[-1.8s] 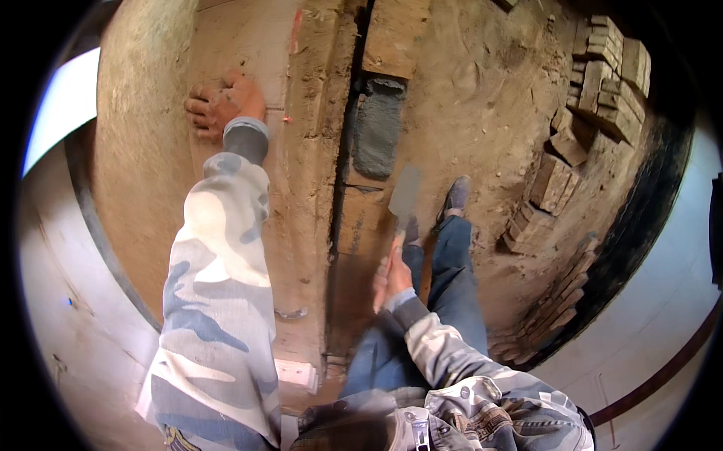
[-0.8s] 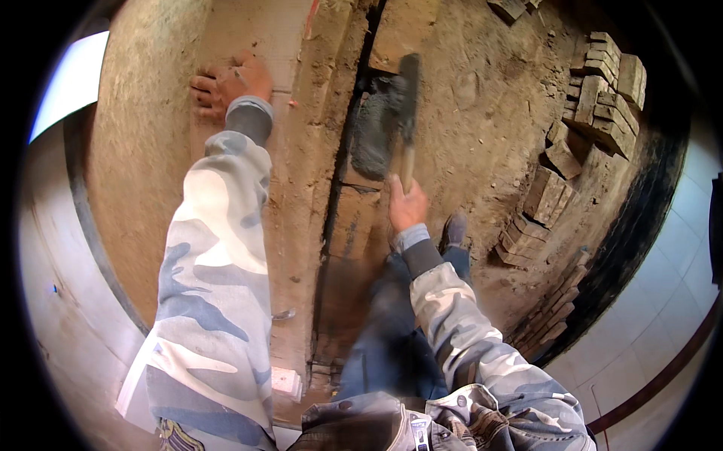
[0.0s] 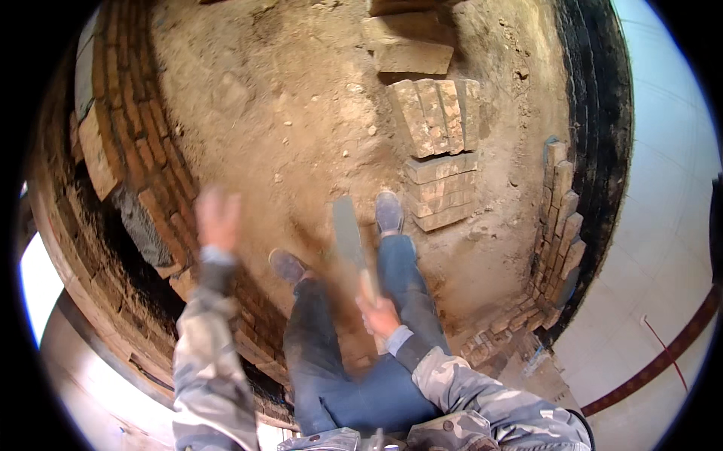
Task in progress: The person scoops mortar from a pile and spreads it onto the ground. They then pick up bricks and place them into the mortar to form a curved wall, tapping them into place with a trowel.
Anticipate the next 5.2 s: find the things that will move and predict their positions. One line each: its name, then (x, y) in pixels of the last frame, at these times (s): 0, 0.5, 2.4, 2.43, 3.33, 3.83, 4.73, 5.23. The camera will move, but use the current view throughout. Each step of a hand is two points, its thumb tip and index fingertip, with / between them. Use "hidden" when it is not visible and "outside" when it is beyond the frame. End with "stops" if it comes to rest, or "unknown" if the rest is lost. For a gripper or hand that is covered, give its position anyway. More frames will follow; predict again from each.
brick trowel with wooden handle: (355, 257) (394, 326) (299, 290) (299, 289) (231, 273) (199, 279) (105, 191) (119, 224)
tan clay brick: (409, 117) (414, 114) (142, 226) (142, 226) (137, 228) (138, 226) stops
left hand: (236, 195)/(222, 186) (430, 123)/(393, 122) (151, 220)/(121, 226) (151, 219)/(121, 226) (156, 254)/(128, 243) stops
right hand: (359, 298)/(362, 307) (381, 277)/(380, 287) (321, 335)/(329, 345) (321, 334)/(328, 344) (250, 309)/(260, 319) (215, 308)/(219, 324) (133, 242)/(143, 237) (155, 271)/(163, 265)

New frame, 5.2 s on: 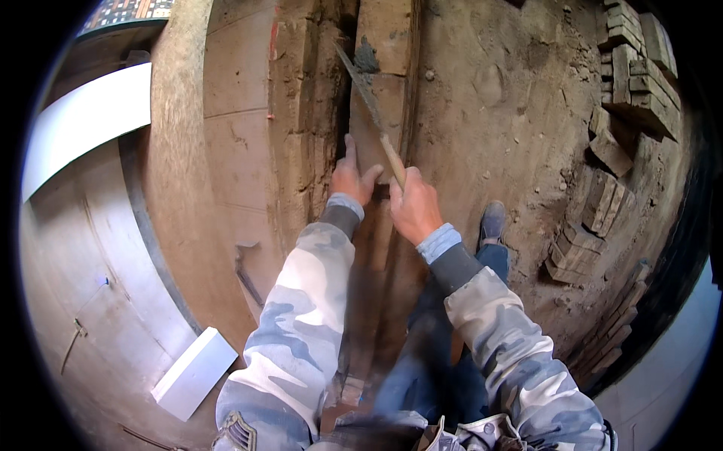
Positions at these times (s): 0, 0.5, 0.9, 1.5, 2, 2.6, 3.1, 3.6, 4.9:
brick trowel with wooden handle: (374, 113) (383, 150) (412, 216) (436, 108) (428, 96) (429, 169) hidden outside (432, 179)
left hand: (380, 170)/(345, 134) (380, 170)/(345, 135) (377, 172)/(344, 136) (383, 170)/(350, 134) (291, 140)/(259, 120) (249, 97)/(223, 97) (257, 101)/(226, 99) unknown
right hand: (392, 185)/(403, 186) (400, 214)/(407, 222) (412, 249)/(405, 268) (439, 171)/(440, 192) (426, 165)/(431, 176) (450, 218)/(456, 240) unknown

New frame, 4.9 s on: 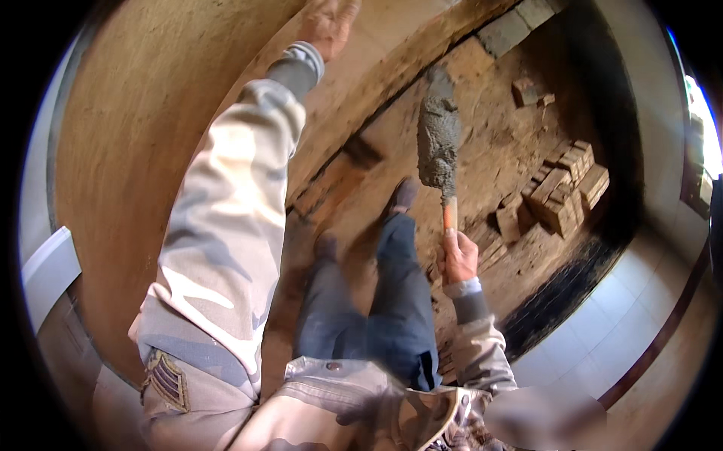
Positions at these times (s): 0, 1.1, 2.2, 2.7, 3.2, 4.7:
brick trowel with wooden handle: (443, 169) (357, 224) (372, 195) (397, 202) (334, 219) (405, 300)
left hand: (356, 11)/outside (207, 201)/(192, 188) (205, 194)/(190, 181) (202, 196)/(187, 183) (203, 198)/(189, 184) (379, 246)/(381, 236)
right hand: (452, 230)/(443, 246) (369, 273)/(375, 284) (412, 231)/(420, 227) (400, 249)/(401, 256) (320, 236)/(305, 248) (389, 320)/(385, 327)

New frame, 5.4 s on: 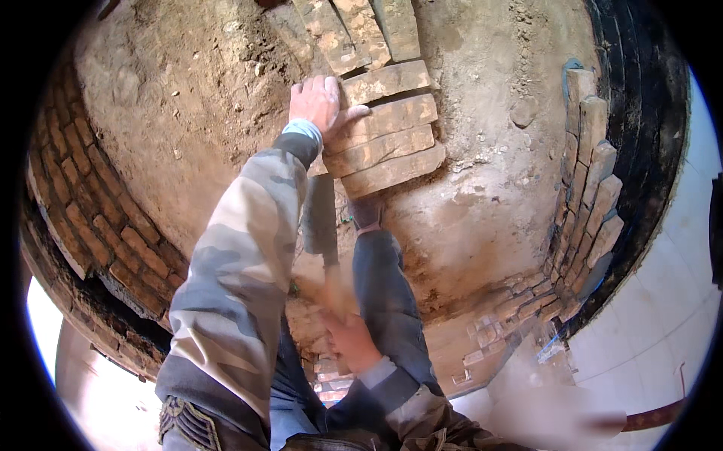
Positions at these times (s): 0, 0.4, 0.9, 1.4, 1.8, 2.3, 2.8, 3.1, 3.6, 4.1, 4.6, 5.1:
brick trowel with wooden handle: (325, 248) (331, 290) (146, 281) (222, 344) (230, 328) (234, 325) (182, 317) (128, 326) (114, 301) (126, 304) (154, 318) (103, 285)
orange-tan clay brick: (373, 87) (273, 191) (158, 367) (136, 327) (119, 288) (115, 282) (118, 287) stops
left hand: (367, 108)/(329, 82) (230, 229)/(231, 234) (148, 386)/(156, 333) (134, 335)/(129, 317) (126, 288)/(112, 291) (119, 280)/(106, 283) (160, 322)/(140, 310) (164, 323)/(143, 309) (162, 323)/(142, 310) (159, 325)/(141, 312) (153, 322)/(134, 304) (151, 320)/(133, 302)
right hand: (321, 311)/(326, 323) (323, 314)/(331, 321) (195, 351)/(212, 351) (249, 390)/(268, 391) (257, 375)/(273, 378) (259, 367)/(273, 376) (210, 361)/(224, 363) (161, 365)/(164, 358) (143, 335)/(152, 331) (155, 338)/(166, 334) (173, 346)/(180, 361) (128, 315)/(140, 329)

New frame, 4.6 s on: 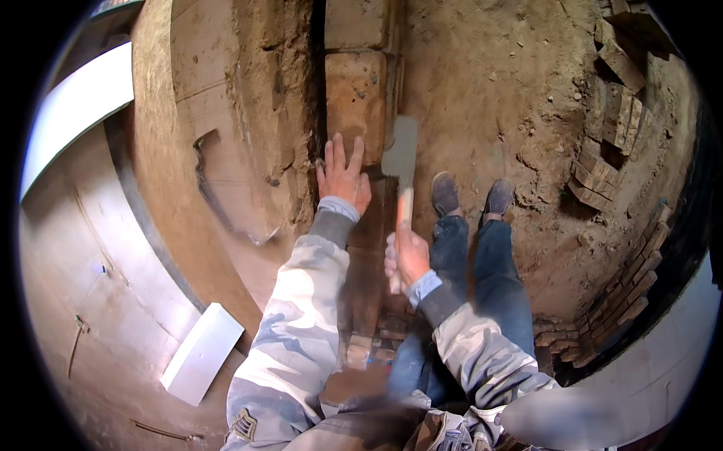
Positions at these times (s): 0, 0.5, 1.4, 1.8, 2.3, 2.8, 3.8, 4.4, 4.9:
brick trowel with wooden handle: (403, 175) (414, 87) outside hidden hidden hidden hidden (431, 219) (388, 271)
left hand: (360, 179)/(358, 141) (365, 175)/(361, 137) (262, 57)/(240, 47) (240, 24)/(213, 22) (241, 30)/(211, 30) (251, 21)/(219, 24) (227, 16)/(206, 24) (268, 262)/(251, 264) (266, 259)/(248, 264)
right hand: (404, 220)/(393, 242) (423, 146)/(418, 172) (544, 32)/(550, 67) unknown

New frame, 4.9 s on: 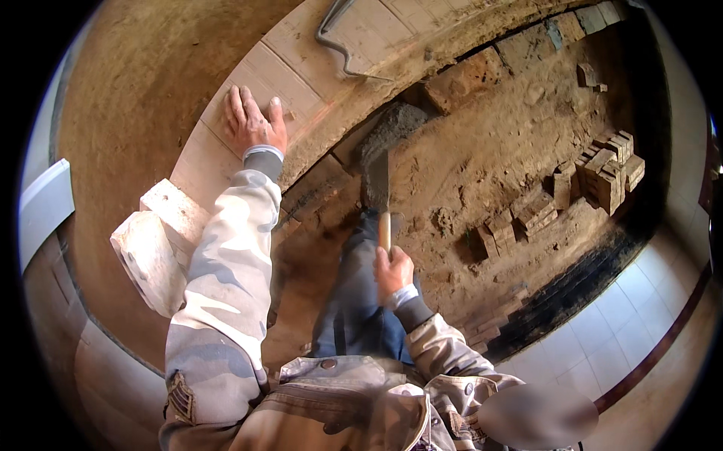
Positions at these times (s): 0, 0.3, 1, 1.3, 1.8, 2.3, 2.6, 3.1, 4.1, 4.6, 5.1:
brick trowel with wooden handle: (382, 197) (411, 176) (387, 189) (386, 190) (452, 145) (374, 193) (417, 146) (412, 173) (465, 280) stops
tan clay brick: (487, 241) (487, 241) (487, 241) (487, 241) (487, 241) (487, 241) (487, 241) (487, 241) (487, 241) (482, 249) (465, 289)
left hand: (277, 99)/(245, 87) (274, 96)/(242, 86) (275, 95)/(243, 85) (274, 97)/(241, 86) (275, 96)/(243, 84) (273, 97)/(241, 85) (270, 97)/(237, 85) (271, 95)/(240, 84) (467, 246)/(475, 238) (473, 247)/(481, 242) (471, 288)/(461, 273)
right hand: (381, 246)/(385, 258) (433, 225)/(437, 230) (411, 228)/(406, 241) (423, 225)/(420, 241) (480, 186)/(469, 199) (361, 218)/(346, 227) (398, 164)/(382, 170) (371, 205)/(369, 209) (449, 289)/(445, 295) (458, 293)/(454, 296) (456, 296)/(448, 298)

